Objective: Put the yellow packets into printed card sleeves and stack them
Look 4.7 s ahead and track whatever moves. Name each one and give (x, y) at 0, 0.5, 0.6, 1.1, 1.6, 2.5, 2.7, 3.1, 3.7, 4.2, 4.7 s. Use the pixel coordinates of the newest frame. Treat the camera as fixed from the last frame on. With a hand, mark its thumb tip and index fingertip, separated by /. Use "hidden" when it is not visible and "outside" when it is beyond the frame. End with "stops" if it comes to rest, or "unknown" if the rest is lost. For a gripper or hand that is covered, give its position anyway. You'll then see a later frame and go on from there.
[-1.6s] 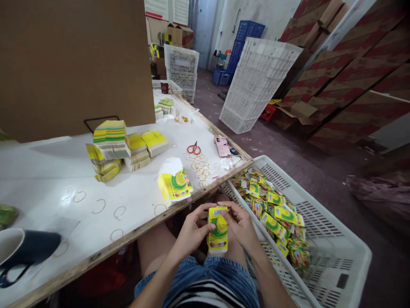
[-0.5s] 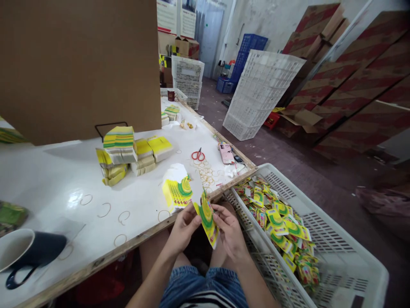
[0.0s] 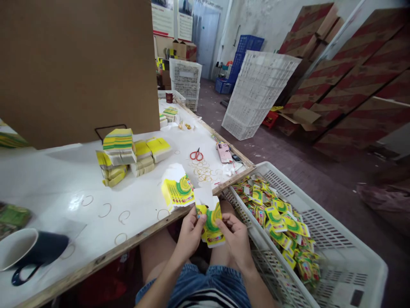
yellow-green printed card sleeve: (211, 221) (222, 235) (223, 241) (221, 232) (222, 235) hidden hidden hidden hidden hidden hidden
yellow-green printed card sleeve: (184, 187) (184, 187) (184, 187) (184, 187) (184, 187) (188, 192) (194, 193) (191, 193) (208, 215) (216, 218) (221, 236)
left hand: (209, 214)/(208, 204) (221, 240)/(218, 220) (222, 245)/(217, 229) (221, 232)/(221, 214) (222, 233)/(217, 212) (195, 209)/(191, 192) (190, 204)/(183, 190) (183, 199)/(175, 184) (207, 210)/(212, 206) (214, 222)/(209, 200) (220, 238)/(216, 207)
right hand: (217, 219)/(215, 220) (227, 226)/(223, 219) (228, 225)/(223, 228) (230, 219)/(226, 209) (223, 223)/(223, 213) (197, 190)/(198, 186) (202, 191)/(202, 186) (200, 194)/(202, 189) (214, 218)/(212, 214) (221, 218)/(223, 200) (229, 214)/(225, 218)

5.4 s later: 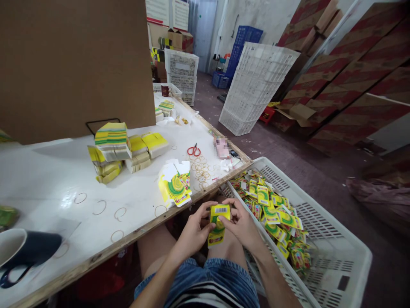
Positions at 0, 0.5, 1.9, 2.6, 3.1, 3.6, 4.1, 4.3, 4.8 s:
yellow-green printed card sleeve: hidden hidden (194, 205) (209, 209) (218, 230) (219, 226) (218, 226) (218, 227) (257, 200)
left hand: (217, 226)/(219, 203) (220, 227)/(218, 206) (186, 202)/(186, 187) (207, 207)/(206, 199) (217, 230)/(214, 212) (219, 226)/(218, 207) (218, 227)/(218, 204) (218, 226)/(218, 204) (200, 206)/(200, 192)
right hand: (220, 217)/(222, 206) (227, 209)/(225, 207) (200, 200)/(200, 197) (214, 213)/(216, 216) (224, 215)/(218, 215) (232, 207)/(229, 200) (217, 219)/(216, 205) (223, 211)/(218, 203) (246, 199)/(243, 196)

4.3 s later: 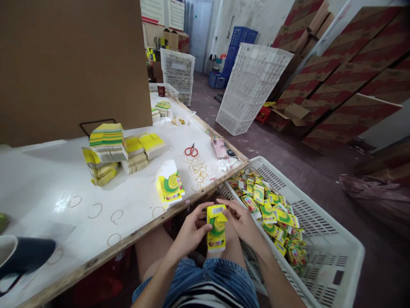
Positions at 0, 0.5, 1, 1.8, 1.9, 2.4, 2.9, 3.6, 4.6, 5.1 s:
yellow-green printed card sleeve: (217, 228) (254, 199) hidden hidden hidden hidden hidden hidden hidden hidden
yellow-green printed card sleeve: (172, 184) (172, 184) (178, 188) (208, 209) (209, 209) (219, 231) (217, 227) (219, 229) hidden hidden
yellow-green printed card sleeve: hidden hidden hidden hidden hidden (174, 183) (174, 183) (174, 183) (179, 187) (195, 210)
left hand: (217, 226)/(216, 204) (199, 206)/(197, 192) (183, 201)/(181, 187) (207, 208)/(207, 201) (207, 207)/(204, 197) (218, 230)/(214, 213) (216, 224)/(213, 206) (218, 226)/(216, 208) (187, 201)/(179, 182) (190, 208)/(200, 197)
right hand: (221, 211)/(216, 204) (243, 199)/(241, 195) (183, 184)/(184, 185) (209, 211)/(209, 210) (211, 209)/(212, 210) (225, 213)/(221, 218) (229, 210)/(220, 207) (225, 211)/(221, 207) (185, 186)/(184, 185) (200, 205)/(201, 200)

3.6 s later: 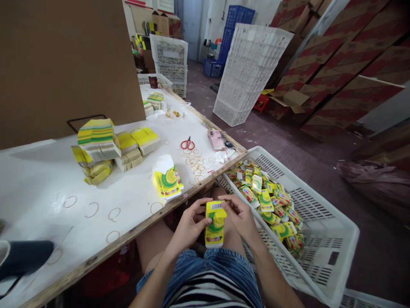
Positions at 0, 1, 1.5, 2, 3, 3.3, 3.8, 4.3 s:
yellow-green printed card sleeve: (170, 178) (174, 183) (190, 206) (202, 204) (214, 217) (214, 218) (216, 220) hidden
left hand: (215, 220)/(213, 202) (183, 196)/(174, 178) (185, 204)/(196, 192) (201, 203)/(190, 186) (212, 216)/(212, 198) (213, 218)/(213, 199) (217, 217)/(215, 198) (182, 195)/(179, 181)
right hand: (222, 204)/(218, 201) (181, 181)/(180, 180) (197, 199)/(198, 195) (206, 203)/(210, 193) (216, 212)/(214, 197) (216, 209)/(215, 199) (219, 202)/(216, 197) (209, 180)/(208, 177)

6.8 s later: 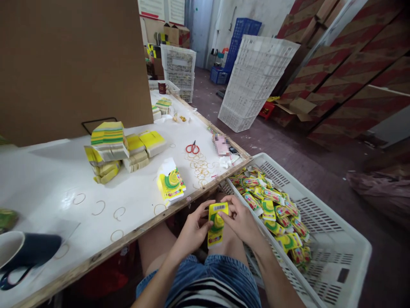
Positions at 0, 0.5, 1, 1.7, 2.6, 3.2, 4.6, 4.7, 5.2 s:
yellow-green printed card sleeve: (173, 181) (173, 181) (176, 182) (195, 210) (199, 210) (209, 211) (216, 224) (217, 226) hidden
left hand: (216, 224)/(216, 202) (219, 221)/(221, 203) (187, 199)/(183, 186) (189, 212)/(200, 201) (195, 213)/(202, 203) (206, 216)/(199, 192) (216, 224)/(214, 202) (218, 225)/(216, 202) (186, 200)/(182, 185)
right hand: (219, 213)/(220, 205) (225, 207)/(222, 204) (193, 185)/(191, 183) (205, 205)/(204, 202) (206, 210)/(206, 205) (213, 210)/(218, 188) (223, 205)/(219, 202) (222, 207)/(219, 204) (222, 189)/(221, 186)

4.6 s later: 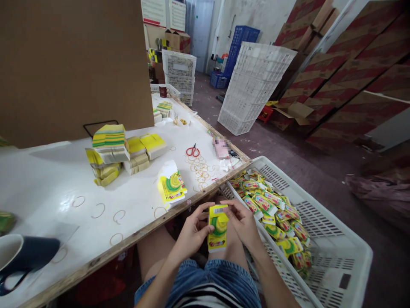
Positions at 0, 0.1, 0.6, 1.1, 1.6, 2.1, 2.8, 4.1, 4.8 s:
yellow-green printed card sleeve: (174, 183) (174, 183) (175, 184) (190, 193) (204, 214) (209, 215) (214, 229) hidden hidden
yellow-green printed card sleeve: hidden hidden hidden hidden hidden (175, 182) (175, 182) (179, 185) (206, 210)
left hand: (217, 228)/(215, 205) (220, 229)/(218, 205) (187, 203)/(183, 187) (179, 200)/(175, 188) (202, 209)/(206, 202) (207, 219)/(201, 196) (214, 228)/(212, 206) (187, 202)/(177, 185) (201, 211)/(211, 202)
right hand: (224, 209)/(220, 205) (223, 210)/(220, 207) (223, 192)/(221, 189) (199, 192)/(199, 186) (210, 213)/(208, 208) (214, 216)/(216, 196) (225, 210)/(217, 208) (220, 187)/(217, 184) (214, 210)/(213, 204)

